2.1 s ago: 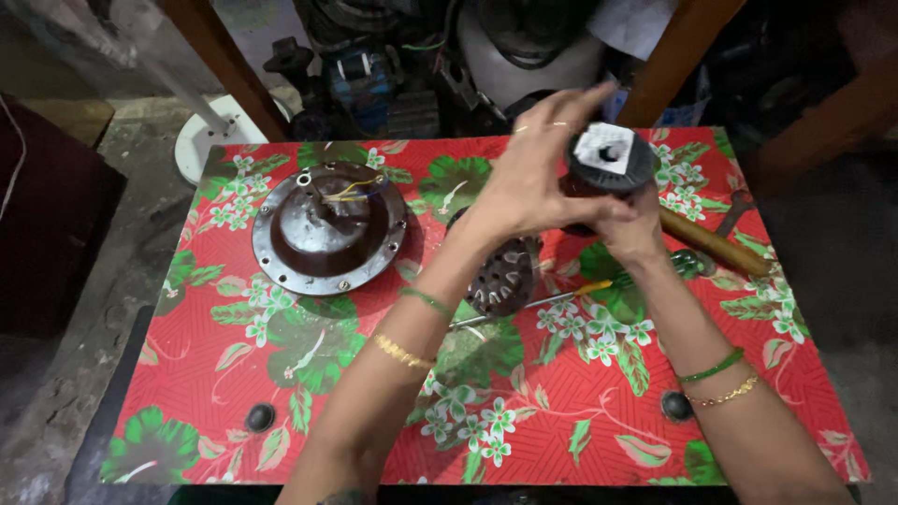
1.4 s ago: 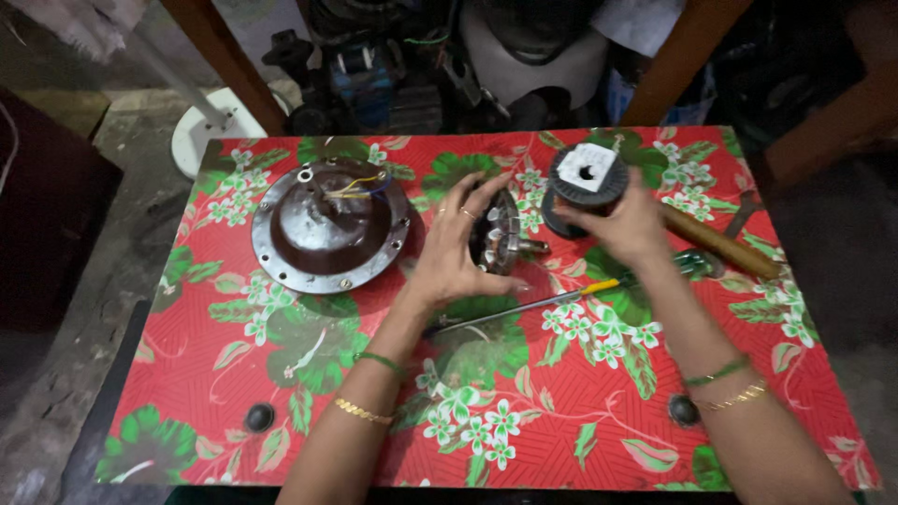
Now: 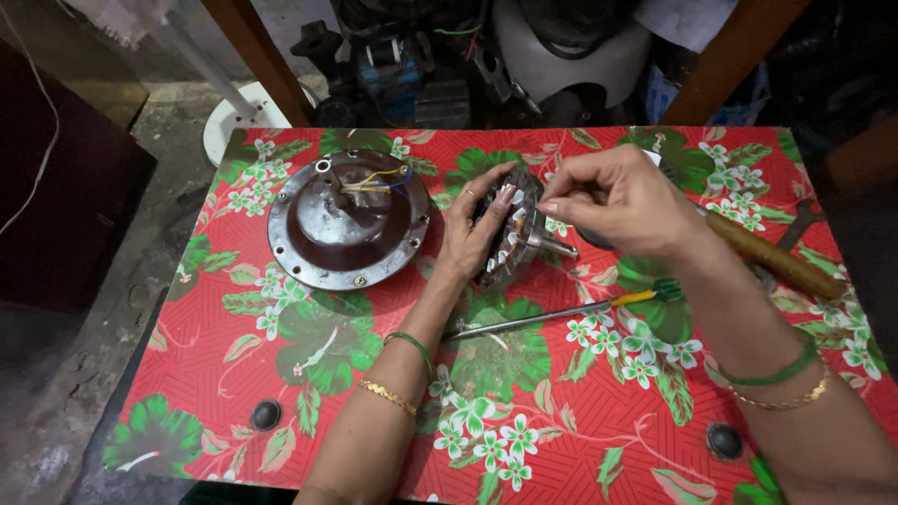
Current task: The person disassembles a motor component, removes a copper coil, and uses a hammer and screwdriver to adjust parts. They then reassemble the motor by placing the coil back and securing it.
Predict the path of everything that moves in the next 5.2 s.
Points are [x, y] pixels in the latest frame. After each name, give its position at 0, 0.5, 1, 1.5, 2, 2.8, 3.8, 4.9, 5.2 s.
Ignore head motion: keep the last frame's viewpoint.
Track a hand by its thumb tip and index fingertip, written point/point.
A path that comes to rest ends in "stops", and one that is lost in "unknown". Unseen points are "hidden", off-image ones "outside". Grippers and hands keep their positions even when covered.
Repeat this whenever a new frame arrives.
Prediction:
right hand: [549, 209]/[552, 216] [572, 267]/[566, 262] [617, 162]/[613, 139] [562, 244]/[565, 237] [568, 187]/[574, 187] [567, 237]/[564, 204] [615, 165]/[617, 159] [547, 208]/[547, 212] [540, 216]/[515, 212]

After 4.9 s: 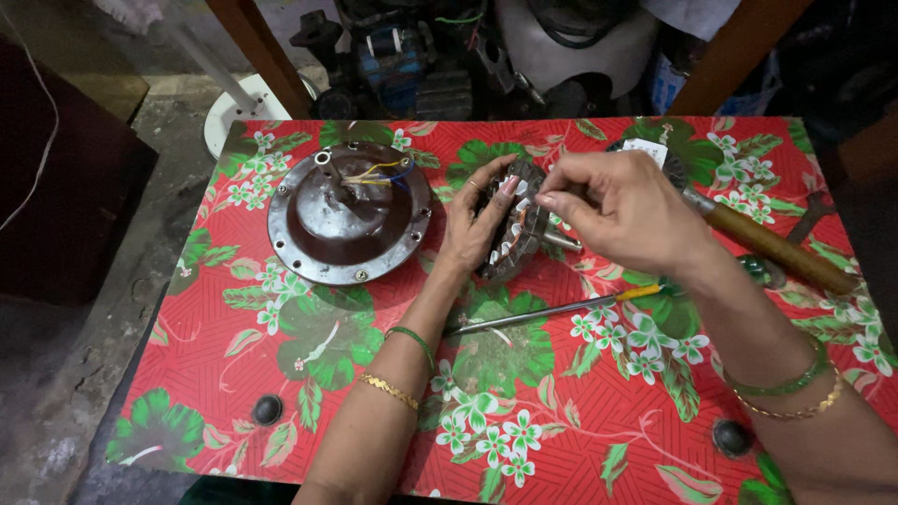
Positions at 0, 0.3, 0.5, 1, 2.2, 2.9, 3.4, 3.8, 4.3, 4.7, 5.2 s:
right hand: [552, 200]/[552, 204] [544, 208]/[519, 204] [614, 237]/[586, 225] [628, 163]/[618, 122] [642, 134]/[646, 114] [552, 188]/[563, 193] [619, 228]/[612, 220] [564, 207]/[565, 167] [558, 237]/[562, 220] [557, 201]/[571, 210] [630, 212]/[632, 199]

